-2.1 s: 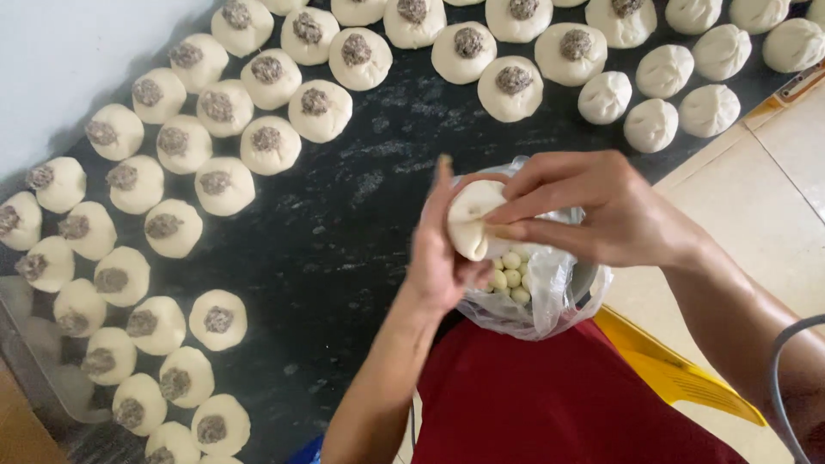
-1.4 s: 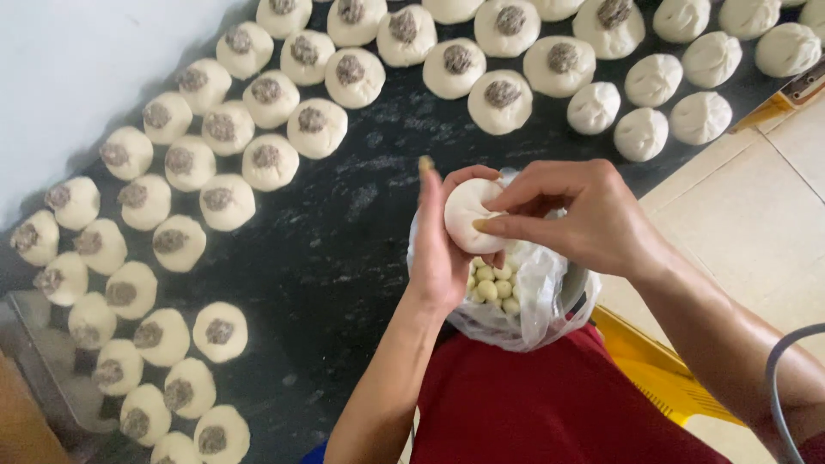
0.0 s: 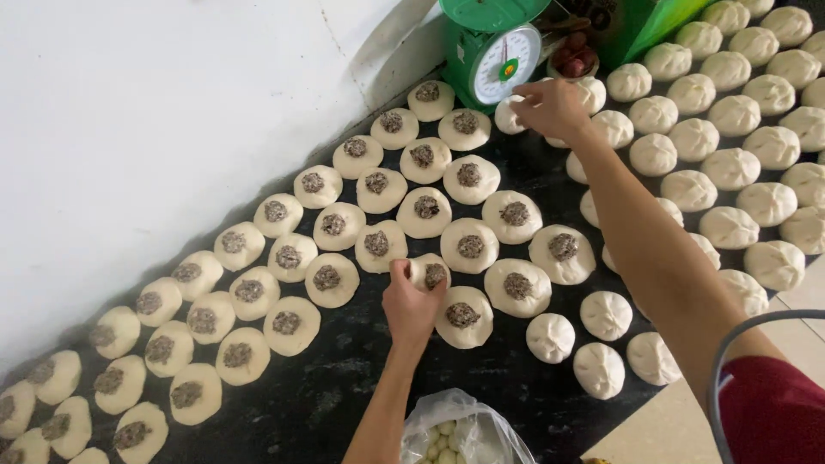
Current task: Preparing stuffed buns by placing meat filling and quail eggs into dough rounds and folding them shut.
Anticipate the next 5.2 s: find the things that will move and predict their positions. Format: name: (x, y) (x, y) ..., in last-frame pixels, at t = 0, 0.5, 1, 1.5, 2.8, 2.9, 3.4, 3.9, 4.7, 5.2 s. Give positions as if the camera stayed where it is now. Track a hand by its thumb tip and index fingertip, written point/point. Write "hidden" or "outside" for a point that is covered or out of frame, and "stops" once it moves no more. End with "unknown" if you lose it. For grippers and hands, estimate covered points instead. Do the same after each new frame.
dough round with meat filling: (429, 275) (342, 350) outside outside outside outside outside outside outside outside
left hand: (449, 280)/(418, 268) (305, 358)/(319, 322) outside/(290, 457) outside/(340, 458) outside/(388, 457) outside/(383, 461) outside outside outside outside
right hand: (513, 105)/(517, 95) (504, 343)/(493, 322) outside/(414, 453) outside outside outside outside outside outside outside

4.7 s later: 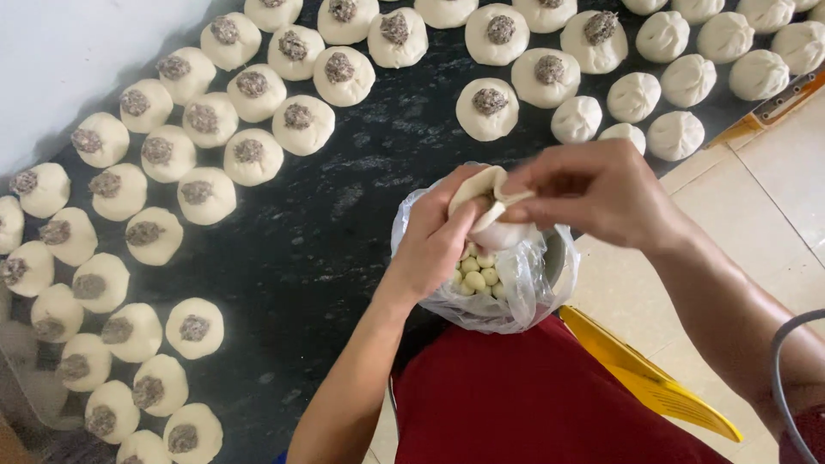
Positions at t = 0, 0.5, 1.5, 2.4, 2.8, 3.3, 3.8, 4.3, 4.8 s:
dough round with meat filling: (490, 206) (493, 212) (482, 200) outside outside hidden hidden hidden hidden
dough round with meat filling: (496, 34) (496, 34) (496, 34) (496, 34) (506, 27) (521, 12) (390, 183) (393, 208) (386, 245)
plastic bag of quail eggs: (490, 271) (490, 271) (490, 271) (490, 271) (490, 271) (490, 271) (490, 271) (490, 271) (495, 245)
left hand: (476, 197)/(502, 178) (440, 193)/(481, 178) (435, 165)/(486, 161) (483, 19)/(471, 47) (520, 7)/(501, 24) (531, 25)/(504, 1) (329, 170)/(378, 150) (346, 198)/(372, 179) (331, 219)/(375, 210)
right hand: (520, 212)/(511, 185) (526, 206)/(524, 198) (495, 235)/(487, 169) outside outside (557, 49)/(554, 35) (463, 244)/(449, 232) (469, 258)/(458, 244) (516, 248)/(532, 191)

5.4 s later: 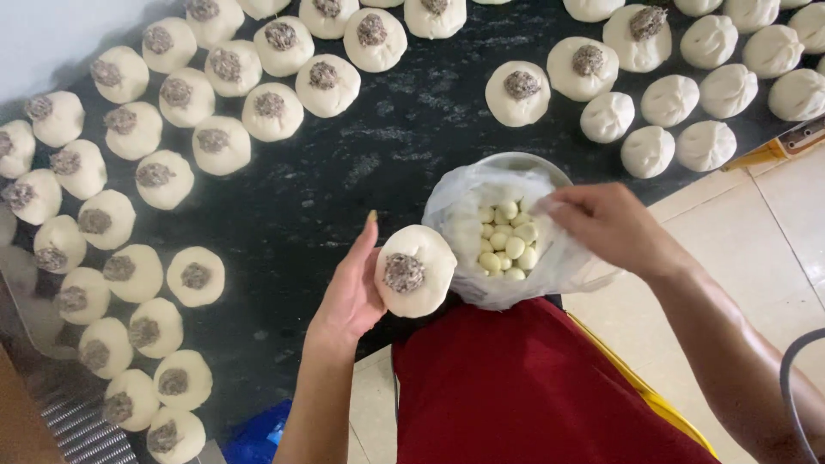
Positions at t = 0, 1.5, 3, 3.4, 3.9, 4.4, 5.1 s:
dough round with meat filling: (414, 271) (332, 240) (436, 167) (449, 186) (473, 188) (478, 187) (498, 202)
plastic bag of quail eggs: (509, 236) (434, 182) stops
round metal bowl: (522, 165) (446, 117) stops
peeled quail egg: hidden hidden (435, 161) (458, 177) hidden hidden hidden
left hand: (365, 220)/(417, 235) (260, 215)/(326, 197) (422, 160)/(434, 141) (457, 183)/(458, 158) (480, 188)/(485, 159) (480, 180)/(495, 157) (483, 193)/(512, 168)
right hand: (552, 208)/(540, 207) (427, 186)/(415, 167) (483, 200)/(476, 177) (509, 186)/(505, 158) (511, 198)/(511, 167) (516, 200)/(510, 173) (526, 207)/(512, 154)

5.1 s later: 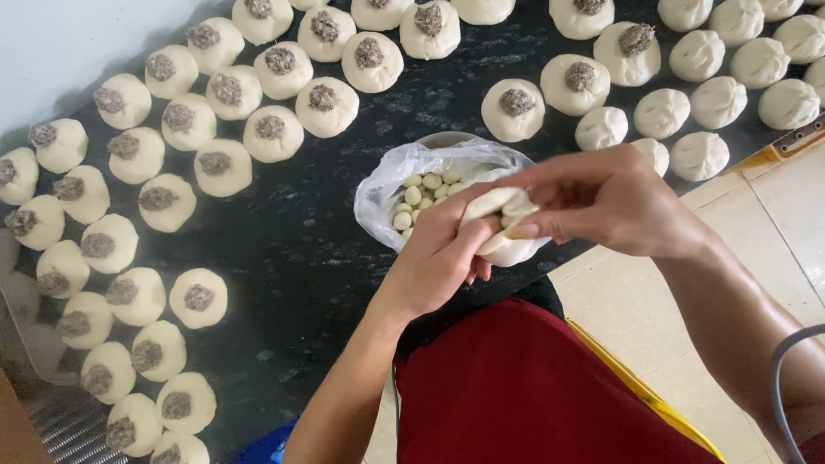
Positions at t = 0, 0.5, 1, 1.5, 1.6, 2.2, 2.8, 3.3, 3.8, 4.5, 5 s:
dough round with meat filling: (504, 224) (501, 225) (488, 208) (533, 183) (557, 168) outside outside hidden hidden hidden hidden
dough round with meat filling: (581, 13) (581, 13) (581, 13) (581, 13) (581, 13) (589, 4) outside (460, 103) (361, 278) (425, 227) (422, 204)
peeled quail egg: hidden hidden hidden hidden hidden hidden hidden hidden hidden (419, 217) (421, 198)
left hand: (489, 216)/(517, 190) (487, 215)/(513, 176) (437, 169)/(499, 187) (527, 148)/(546, 150) (514, 101)/(567, 122) outside outside (406, 76)/(439, 64) (307, 272)/(346, 244) (385, 217)/(415, 192) (408, 199)/(415, 175)
right hand: (532, 228)/(516, 177) (526, 223)/(524, 210) (515, 246)/(501, 202) (551, 206)/(551, 181) (573, 184)/(573, 169) outside outside (550, 37)/(482, 60) (427, 225)/(411, 211) (432, 236)/(422, 204) (484, 240)/(462, 207)

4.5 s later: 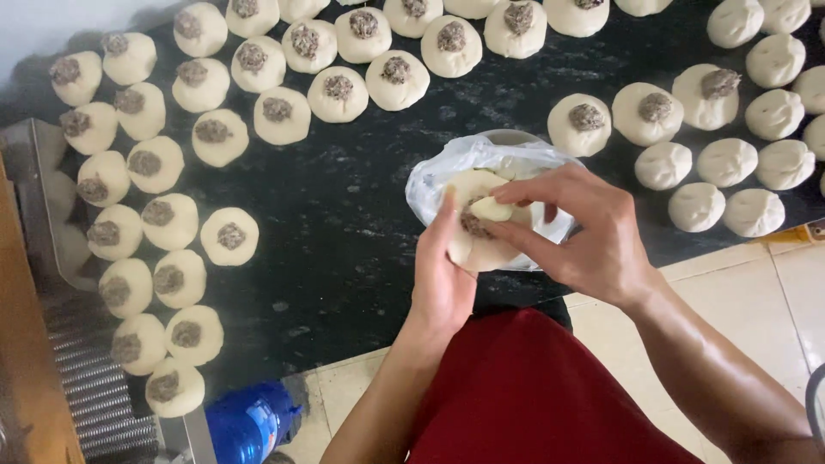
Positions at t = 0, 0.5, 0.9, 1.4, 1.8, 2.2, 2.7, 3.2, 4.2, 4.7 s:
dough round with meat filling: (485, 222) (492, 198) (508, 208) (527, 213) (541, 215) (544, 218) (554, 217) (560, 213) (546, 199) (611, 164)
peeled quail egg: (491, 209) (493, 192) (511, 207) (533, 209) hidden hidden hidden hidden hidden hidden
left hand: (454, 202)/(483, 185) (484, 189)/(489, 168) (516, 206)/(507, 172) (529, 197)/(541, 179) (542, 207)/(552, 186) (547, 220)/(569, 192) (536, 214)/(566, 195) (509, 187)/(550, 181) (500, 154)/(547, 170) (566, 97)/(625, 128)
right hand: (499, 231)/(498, 197) (545, 247)/(534, 210) (558, 227)/(558, 186) (576, 225)/(571, 199) (573, 223)/(574, 182) (572, 228)/(565, 197) (582, 227)/(578, 202) (595, 219)/(590, 198) (565, 245)/(563, 163) (617, 192)/(618, 180)

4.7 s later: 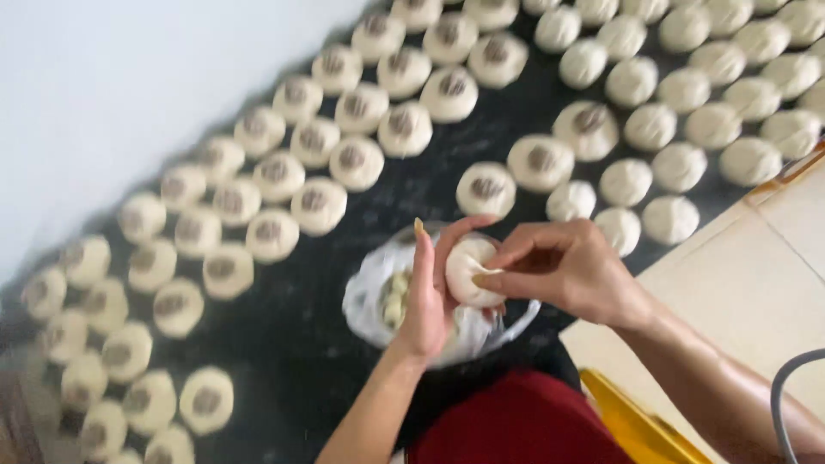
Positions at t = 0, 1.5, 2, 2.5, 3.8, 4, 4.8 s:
dough round with meat filling: (476, 271) (561, 87) outside hidden hidden hidden hidden
dough round with meat filling: (491, 9) outside (358, 84) (278, 276) (335, 365) (342, 362) (383, 358)
peeled quail egg: hidden hidden hidden hidden (378, 324) (386, 318) (419, 318)
left hand: (415, 230)/(486, 225) outside (327, 136)/(341, 123) (276, 293)/(287, 268) (373, 333)/(375, 303) (372, 324)/(379, 294) (414, 325)/(419, 299)
right hand: (496, 286)/(496, 272) (570, 87)/(570, 87) outside (440, 268)/(432, 258) (417, 354)/(398, 322) (433, 349)/(411, 326) (460, 327)/(454, 301)

